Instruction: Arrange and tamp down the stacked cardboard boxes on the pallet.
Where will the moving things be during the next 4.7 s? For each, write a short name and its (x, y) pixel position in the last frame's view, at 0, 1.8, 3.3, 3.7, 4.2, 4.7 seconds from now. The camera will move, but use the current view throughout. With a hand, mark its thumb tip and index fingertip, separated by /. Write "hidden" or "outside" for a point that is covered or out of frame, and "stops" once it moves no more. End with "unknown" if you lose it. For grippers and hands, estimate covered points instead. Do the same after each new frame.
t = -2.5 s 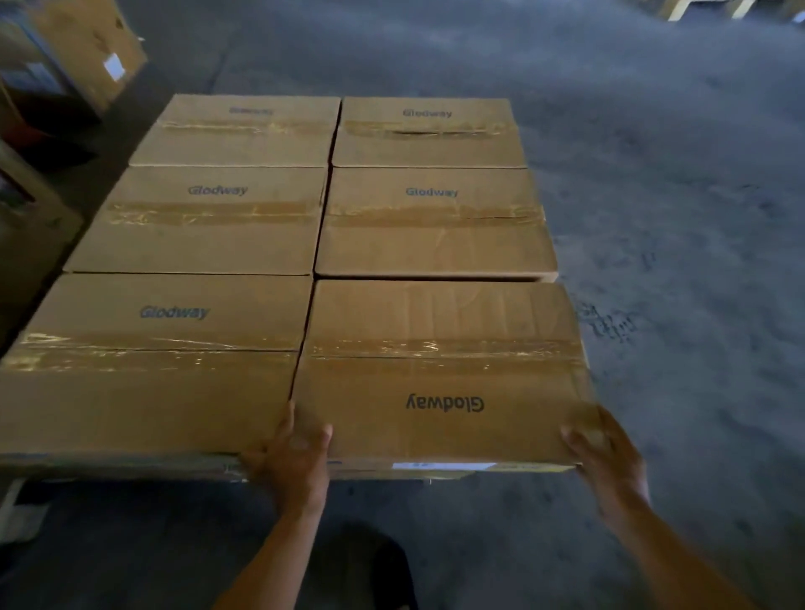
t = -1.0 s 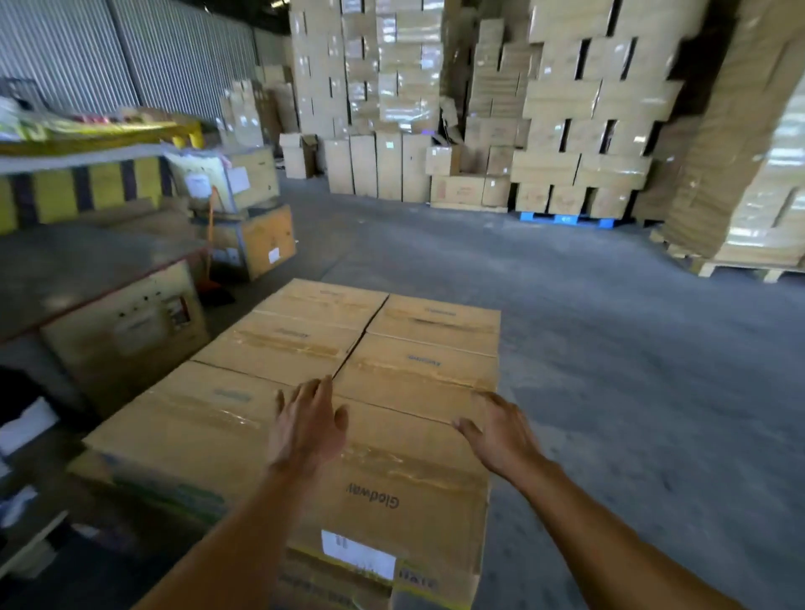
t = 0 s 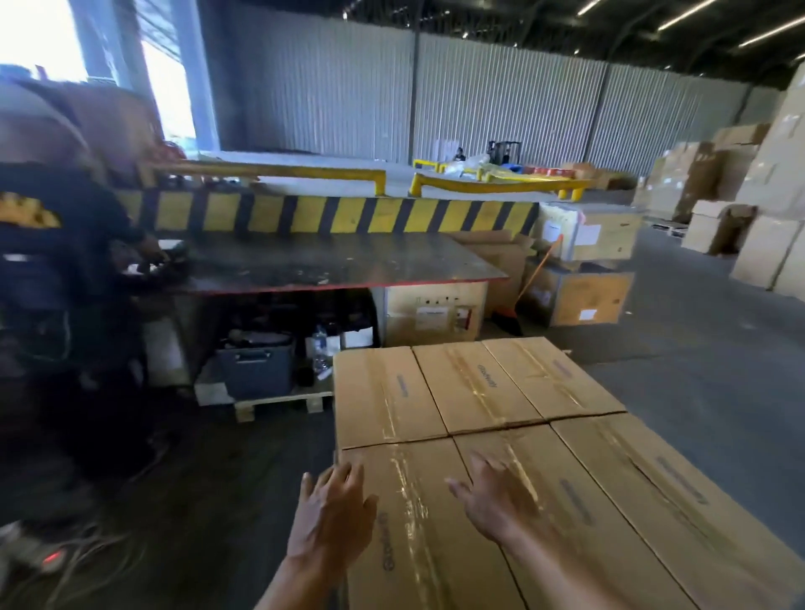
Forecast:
Glodway KB-2055 cardboard box: (421, 528) (433, 602) (411, 533) (410, 521) stops
Glodway KB-2055 cardboard box: hidden outside (402, 590) (397, 579) (393, 566) (394, 569)
left hand: (377, 489)/(368, 459) outside outside outside/(413, 609) outside/(408, 590) outside/(405, 591)
right hand: (447, 472)/(466, 448) outside (406, 600)/(412, 580) (405, 577)/(409, 555) (400, 561)/(404, 540) (400, 554)/(402, 533)

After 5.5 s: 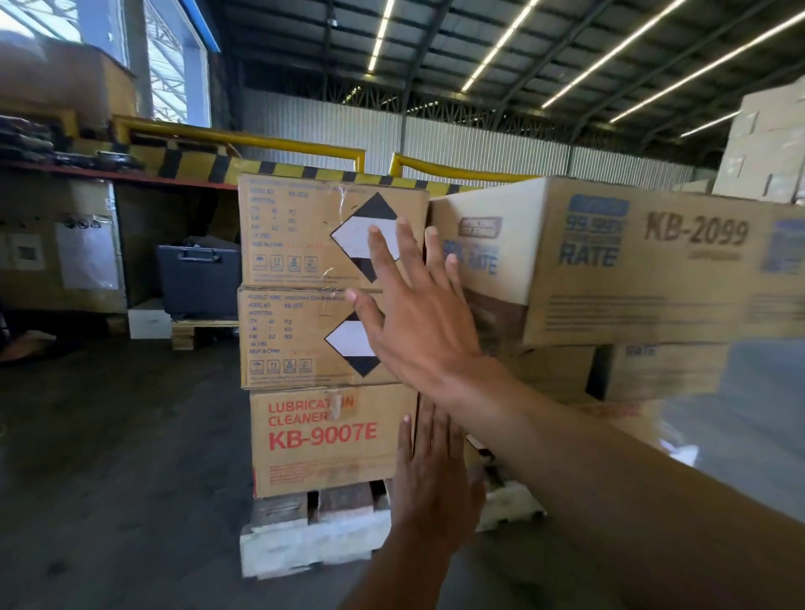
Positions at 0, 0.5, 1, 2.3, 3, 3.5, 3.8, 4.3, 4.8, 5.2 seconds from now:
KB-2099 Cappuccino cardboard box: (616, 262) (616, 262) (614, 258) (499, 244) (496, 244) (480, 243) stops
KB-2040 Green Tea cardboard box: (547, 374) (547, 374) (515, 376) (483, 338) (480, 339) (496, 336) stops
KB-2041 Cedar Cologne cardboard box: (774, 267) (774, 267) (774, 267) (774, 267) (774, 267) (774, 267) (774, 267) outside (799, 263) (728, 260)
KB-2041 Cedar Cologne cardboard box: (660, 371) (660, 371) (660, 371) (660, 371) (660, 371) (660, 371) (660, 371) (635, 381) (635, 360) (607, 351)
left hand: (483, 465)/(460, 401) (578, 410)/(545, 362) (549, 403)/(525, 362) (523, 378)/(510, 335) (564, 412)/(532, 367) (720, 432)/(660, 379) (743, 388)/(701, 348) (699, 384)/(660, 362) (680, 373)/(668, 337) (646, 367)/(626, 339)
right hand: (353, 286)/(375, 223) (594, 268)/(615, 190) (618, 285)/(650, 216) (489, 258)/(503, 220) (510, 252)/(522, 211) (685, 214)/(705, 155) outside (788, 291)/outside (761, 280)/(780, 232) (694, 280)/(717, 236)

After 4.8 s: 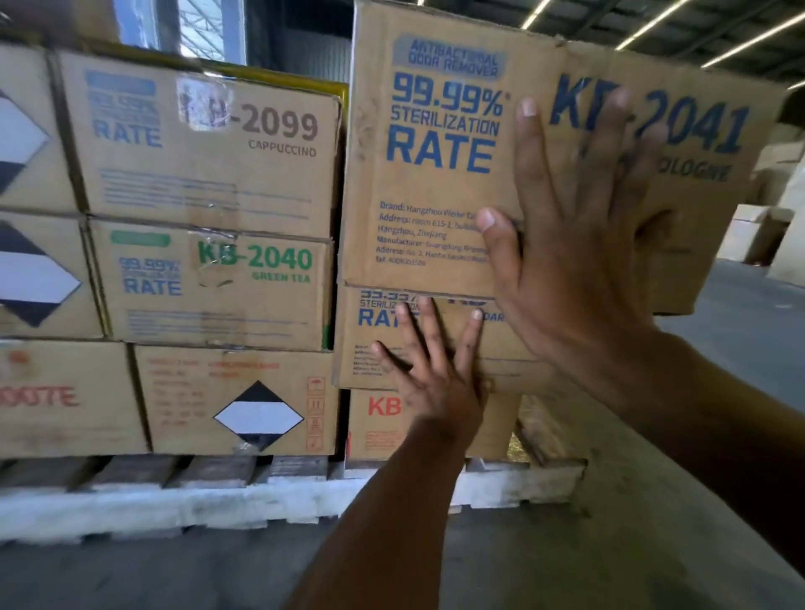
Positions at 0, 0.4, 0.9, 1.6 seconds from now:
KB-2041 Cedar Cologne cardboard box: (547, 170) (486, 176) (481, 170) (471, 173)
KB-2041 Cedar Cologne cardboard box: (440, 342) (423, 328) (424, 313) (437, 312)
left hand: (486, 366)/(466, 312) (468, 354)/(447, 311) (461, 339)/(447, 287) (460, 342)/(449, 288)
right hand: (488, 207)/(538, 107) (458, 215)/(497, 135) (435, 208)/(466, 144) (421, 206)/(442, 149)

